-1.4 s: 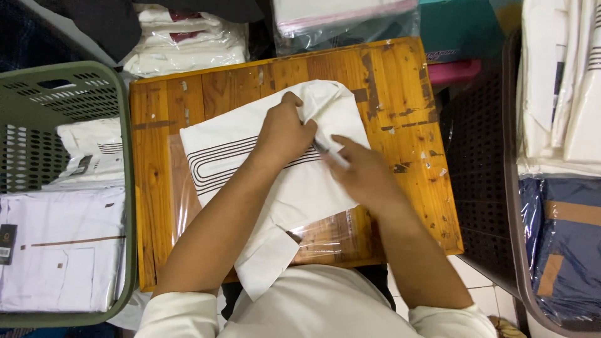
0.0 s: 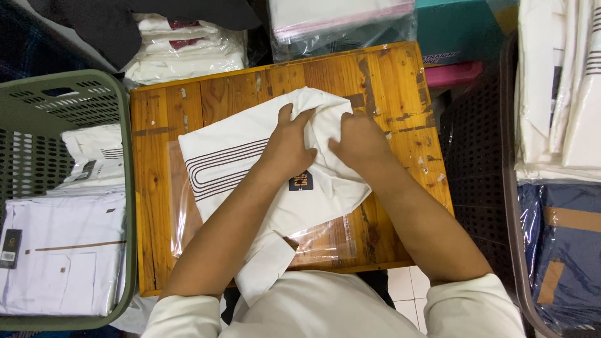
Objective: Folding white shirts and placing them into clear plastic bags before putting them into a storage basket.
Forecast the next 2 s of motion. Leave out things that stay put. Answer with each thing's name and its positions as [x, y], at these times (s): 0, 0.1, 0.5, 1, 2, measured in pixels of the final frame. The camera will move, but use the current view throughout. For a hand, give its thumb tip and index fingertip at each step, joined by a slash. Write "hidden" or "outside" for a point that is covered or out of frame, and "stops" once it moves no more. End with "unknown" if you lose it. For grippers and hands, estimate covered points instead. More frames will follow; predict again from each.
white shirt with dark looped stripes: [277, 164] [278, 163] [298, 154] stops
left hand: [313, 147]/[310, 112] [307, 148]/[312, 110] [312, 143]/[317, 106] [314, 127]/[328, 100] [334, 126]/[312, 111]
right hand: [332, 140]/[348, 126] [345, 130]/[353, 121] [408, 104]/[421, 93] [355, 171]/[372, 160] [311, 190]/[319, 166]

